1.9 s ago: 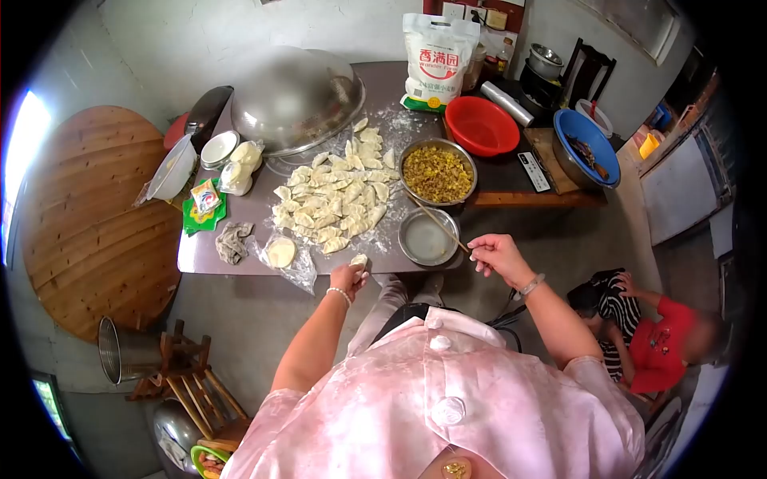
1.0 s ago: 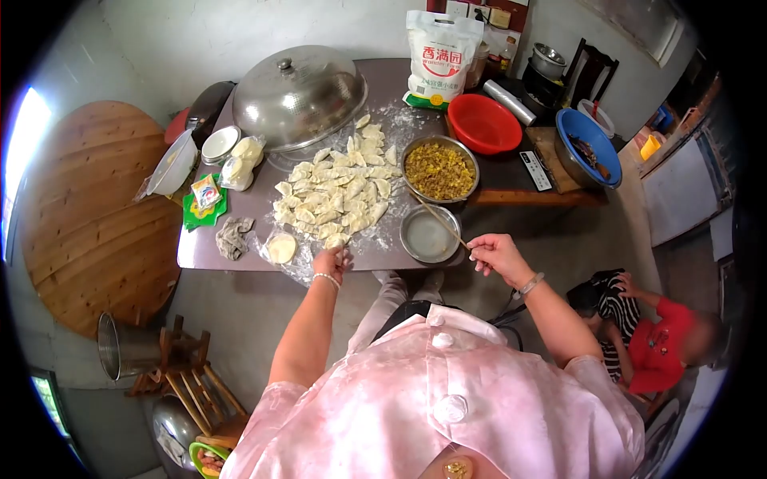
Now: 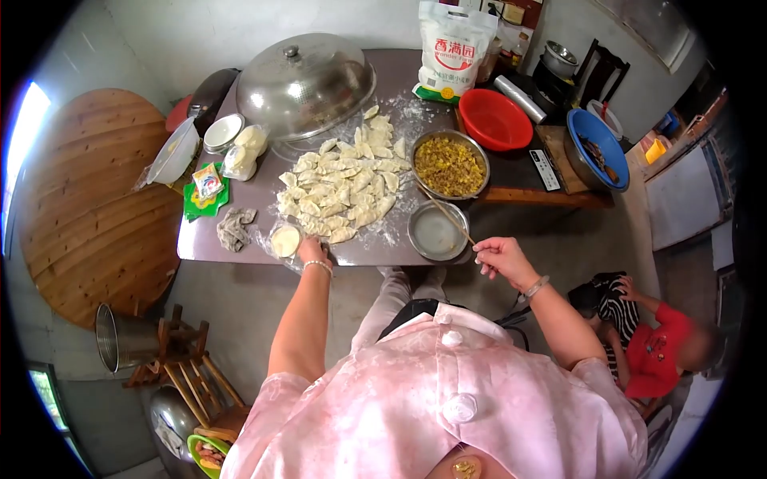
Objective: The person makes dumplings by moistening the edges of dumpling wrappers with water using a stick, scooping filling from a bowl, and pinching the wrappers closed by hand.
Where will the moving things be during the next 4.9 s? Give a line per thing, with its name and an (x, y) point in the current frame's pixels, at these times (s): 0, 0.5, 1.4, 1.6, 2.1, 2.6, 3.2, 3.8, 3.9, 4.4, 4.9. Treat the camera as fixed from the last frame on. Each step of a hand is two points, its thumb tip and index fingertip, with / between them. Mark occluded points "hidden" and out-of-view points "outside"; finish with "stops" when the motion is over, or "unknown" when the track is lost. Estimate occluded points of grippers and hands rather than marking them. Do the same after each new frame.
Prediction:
round dumpling wrapper: (285, 241) (285, 237) (287, 236) (286, 236) (280, 236) (285, 209) (434, 236) (424, 233) (422, 238) (404, 239) (401, 238)
left hand: (313, 235)/(313, 233) (295, 246)/(289, 238) (288, 247)/(288, 245) (284, 241)/(282, 241) (266, 224)/(263, 225) (274, 205)/(277, 206) (419, 215)/(423, 217) (404, 215)/(437, 222) (403, 214)/(438, 220) (382, 220)/(406, 209) (377, 217)/(408, 212)

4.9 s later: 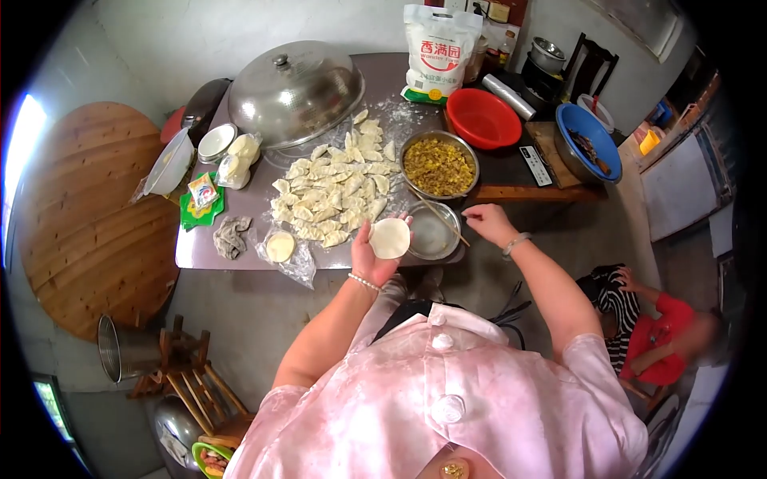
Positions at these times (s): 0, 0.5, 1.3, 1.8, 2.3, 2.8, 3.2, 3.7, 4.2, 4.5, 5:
wooden stick: (440, 218) (429, 210) (452, 231) (482, 231) (495, 246) (502, 248) (496, 264) (505, 250) (467, 243) (499, 241) (481, 262)
round dumpling wrapper: (389, 238) (385, 240) (386, 240) (395, 237) (415, 233) (420, 236) (417, 232) (415, 236) (397, 233) (399, 229) (402, 224)
left hand: (367, 219)/(396, 213) (360, 219)/(392, 214) (361, 221)/(391, 214) (371, 218)/(400, 212) (389, 211)/(423, 207) (391, 211)/(430, 208) (387, 209)/(426, 203) (384, 211)/(423, 207) (365, 212)/(402, 207) (367, 208)/(404, 204) (371, 202)/(410, 197)
right hand: (470, 220)/(465, 213) (448, 232)/(443, 228) (471, 243)/(461, 239) (487, 242)/(477, 233) (486, 253)/(477, 241) (486, 256)/(476, 243) (478, 259)/(469, 247) (483, 248)/(476, 236) (476, 245)/(469, 243) (494, 243)/(485, 236) (482, 260)/(473, 250)

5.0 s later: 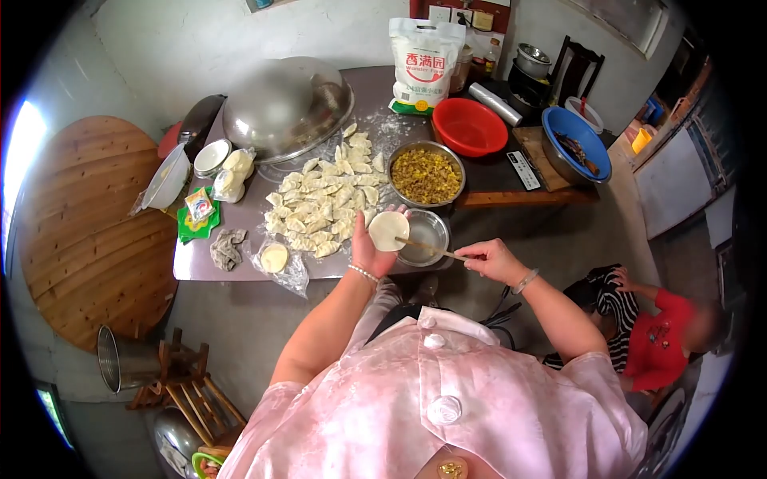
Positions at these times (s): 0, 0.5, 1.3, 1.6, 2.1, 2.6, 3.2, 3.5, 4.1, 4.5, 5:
wooden stick: (431, 249) (431, 251) (457, 236) (437, 242) (436, 240) (422, 245) (419, 248) (454, 232) (453, 233) (411, 246) (412, 244)
right hand: (467, 264)/(458, 254) (470, 268)/(461, 258) (479, 251)/(472, 244) (461, 250)/(455, 248) (472, 253)/(463, 249) (462, 255)/(456, 250) (463, 257)/(455, 249) (471, 242)/(465, 237) (472, 244)/(466, 239) (452, 260)/(444, 251) (454, 260)/(447, 250)

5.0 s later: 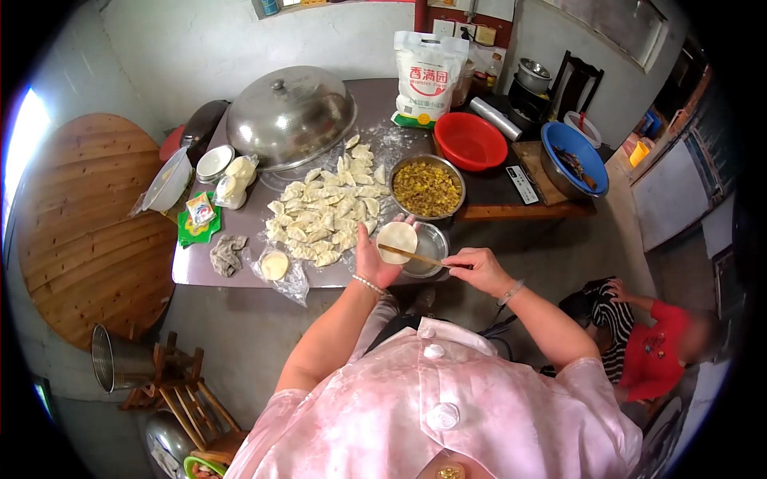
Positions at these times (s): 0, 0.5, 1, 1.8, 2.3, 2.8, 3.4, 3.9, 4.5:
wooden stick: (415, 255) (431, 238) (412, 235) (421, 240) stops
round dumpling wrapper: (397, 242) (373, 248) (379, 246) (385, 249) (386, 249) (386, 252) (388, 252) (385, 249) (388, 239)
metal spoon: hidden hidden hidden (442, 214) (450, 204) (442, 214) (440, 210) (445, 209) (418, 225)
left hand: (358, 222)/(403, 215) (336, 229)/(376, 220) (340, 227)/(381, 217) (349, 229)/(389, 221) (350, 227)/(390, 220) (352, 232)/(390, 225) (353, 231)/(393, 225) (349, 229)/(389, 223) (358, 223)/(389, 215)
right hand: (454, 272)/(447, 262) (449, 254)/(444, 245) (424, 250)/(415, 246) (444, 221)/(445, 205) (454, 194)/(454, 196) (450, 205)/(446, 209) (460, 210)/(455, 212) (466, 208)/(462, 210) (446, 217)/(442, 221)

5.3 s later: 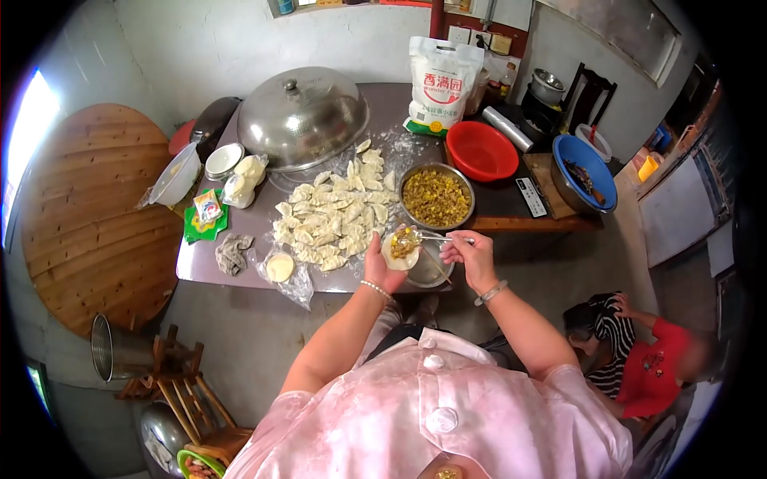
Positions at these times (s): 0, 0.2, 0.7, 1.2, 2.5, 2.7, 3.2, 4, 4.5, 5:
round dumpling wrapper: (400, 250) (400, 251) (394, 252) (399, 252) (417, 257) (418, 258) (423, 256) (431, 254) stops
metal spoon: (429, 237) (430, 236) (459, 218) (448, 226) hidden hidden hidden hidden hidden hidden
left hand: (375, 233)/(404, 226) (375, 234)/(405, 229) (371, 233)/(399, 227) (371, 231)/(404, 227) (397, 235)/(427, 232) (404, 239)/(426, 235) (411, 241)/(434, 237) (430, 259)/(437, 241) (437, 259)/(435, 247) (429, 254)/(430, 247)
right hand: (454, 235)/(447, 237) (457, 234)/(450, 235) (480, 218)/(475, 219) (455, 219)/(452, 216) (436, 267)/(435, 263) (435, 264)/(436, 260) (438, 251)/(441, 249) (447, 248)/(450, 239) (450, 250)/(452, 239) (444, 258)/(447, 240)

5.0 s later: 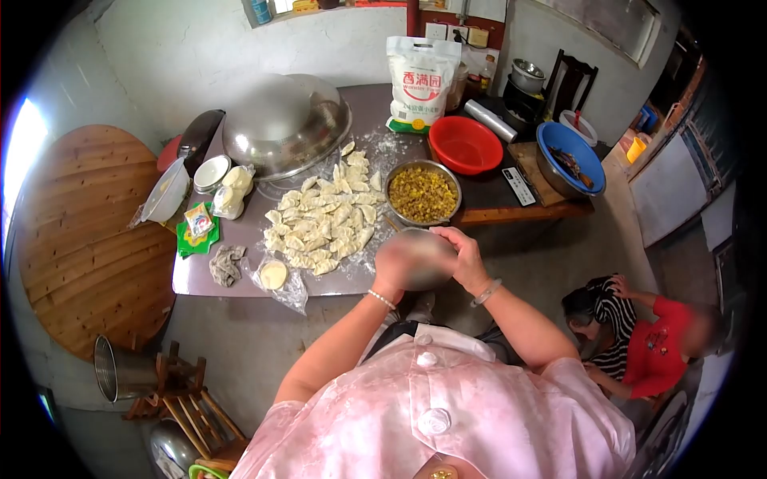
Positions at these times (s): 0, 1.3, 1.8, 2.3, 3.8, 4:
left hand: (417, 250)/(418, 243) (423, 251)/(424, 249) (431, 257)/(430, 251) (429, 259)/(427, 250) (437, 266)/(433, 246) (434, 263)/(432, 252)
right hand: (432, 252)/(434, 234) (433, 254)/(434, 250) (435, 254)/(435, 254) (437, 253)/(438, 247) (442, 259)/(442, 256) (442, 260)/(441, 256)

